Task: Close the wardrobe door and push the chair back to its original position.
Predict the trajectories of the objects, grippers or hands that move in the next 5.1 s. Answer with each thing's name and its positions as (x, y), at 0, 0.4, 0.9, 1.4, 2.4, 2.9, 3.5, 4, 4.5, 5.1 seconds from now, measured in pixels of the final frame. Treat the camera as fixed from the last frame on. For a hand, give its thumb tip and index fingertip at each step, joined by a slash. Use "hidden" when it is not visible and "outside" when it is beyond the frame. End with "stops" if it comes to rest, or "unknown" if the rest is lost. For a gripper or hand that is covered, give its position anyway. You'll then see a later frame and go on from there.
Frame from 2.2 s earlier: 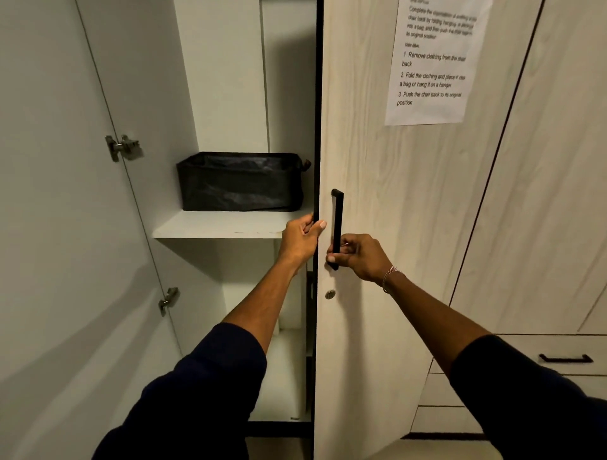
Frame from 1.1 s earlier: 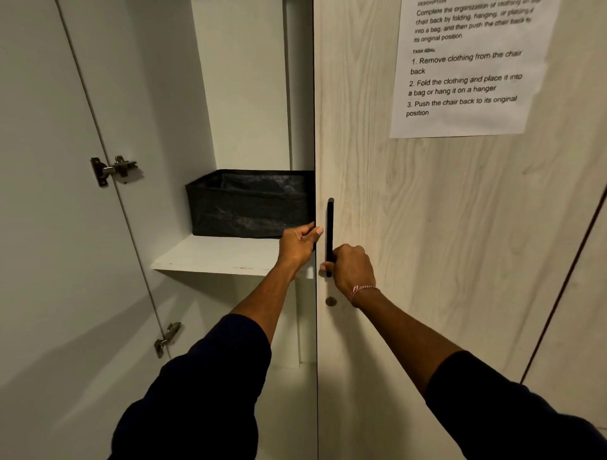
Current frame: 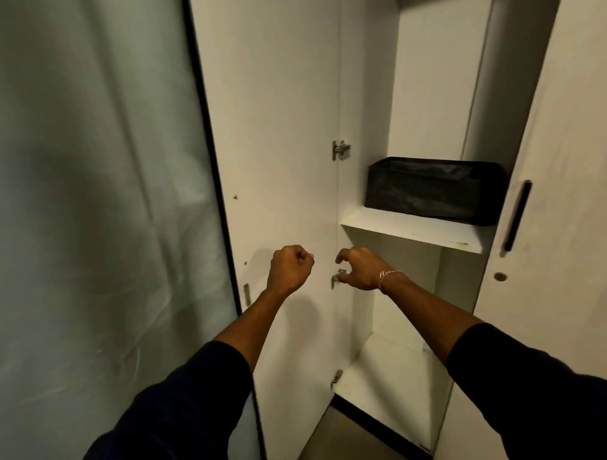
wardrobe door with paper notice: (560, 247) (560, 247) (560, 247) (560, 247) outside outside outside outside stops
plain light wood wardrobe door: (280, 213) (287, 212) (298, 213) (356, 213) (407, 188) (409, 186) (403, 185) (404, 185) (403, 188) (410, 217)
left hand: (310, 256)/(309, 266) (242, 255)/(220, 248) (240, 241)/(247, 246) (364, 248)/(358, 257) (467, 227)/(469, 225) (483, 220)/(483, 219) (490, 214)/(487, 211) (490, 211)/(488, 209) (492, 212)/(488, 210) (464, 243)/(459, 219)
right hand: (334, 278)/(339, 261) (277, 282)/(283, 265) (275, 277)/(290, 259) (360, 277)/(377, 276) (511, 221)/(524, 212) (516, 223)/(521, 226) (513, 221)/(517, 224) (512, 218)/(518, 221) (511, 218)/(517, 222) (470, 236)/(476, 220)

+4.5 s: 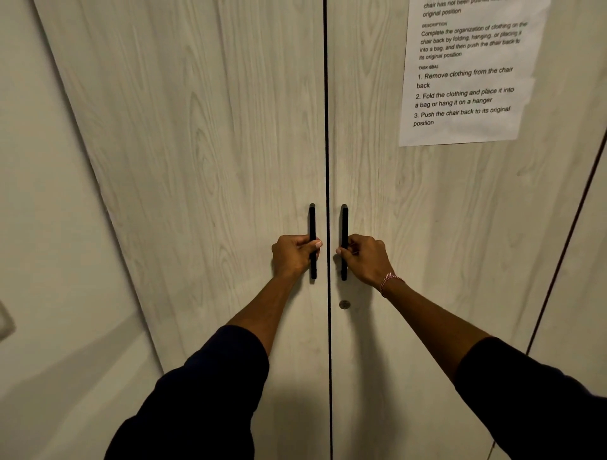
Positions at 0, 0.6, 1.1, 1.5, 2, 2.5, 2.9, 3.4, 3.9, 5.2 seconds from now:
plain light wood wardrobe door: (223, 228) (239, 263) (239, 263) (239, 263) (239, 263) hidden hidden hidden hidden hidden
left hand: (320, 244)/(317, 242) (301, 289)/(291, 259) (205, 369)/(189, 323) outside unknown
right hand: (339, 249)/(345, 251) (305, 284)/(306, 261) (216, 361)/(203, 319) outside unknown

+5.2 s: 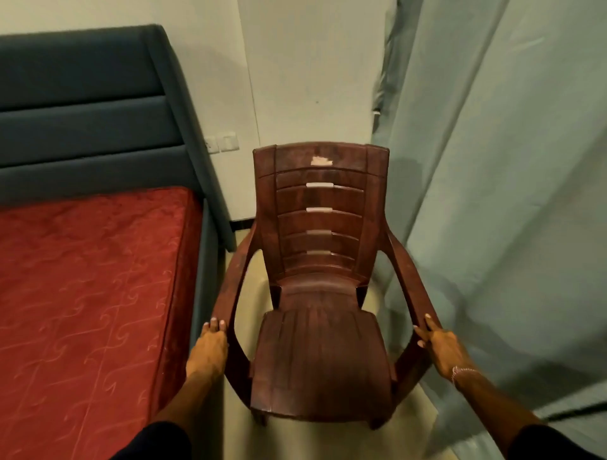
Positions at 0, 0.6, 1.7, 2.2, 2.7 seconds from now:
maroon plastic armchair: (320, 289) (305, 233) (293, 204) (287, 197) (285, 195)
left hand: (223, 335)/(217, 312) (226, 266)/(226, 248) (230, 218)/(231, 205) (226, 214)/(225, 200) (231, 212)/(230, 198)
right hand: (432, 347)/(427, 318) (392, 266)/(384, 242) (364, 219)/(360, 201) (354, 213)/(352, 194) (336, 204)/(340, 187)

